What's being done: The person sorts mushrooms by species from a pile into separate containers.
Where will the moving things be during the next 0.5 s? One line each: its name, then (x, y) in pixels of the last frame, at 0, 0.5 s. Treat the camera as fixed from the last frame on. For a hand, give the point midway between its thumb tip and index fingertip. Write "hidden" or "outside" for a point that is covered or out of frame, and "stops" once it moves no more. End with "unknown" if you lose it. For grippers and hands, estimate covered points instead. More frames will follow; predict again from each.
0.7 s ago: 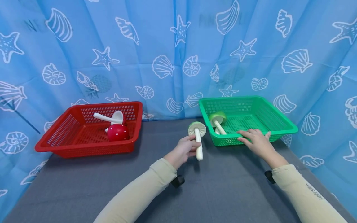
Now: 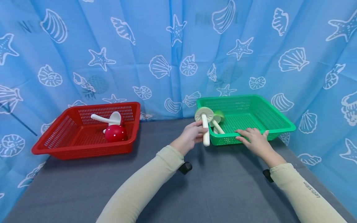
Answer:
green-capped toy mushroom with white stem: (205, 122) (214, 114)
left hand: (209, 124) (217, 118)

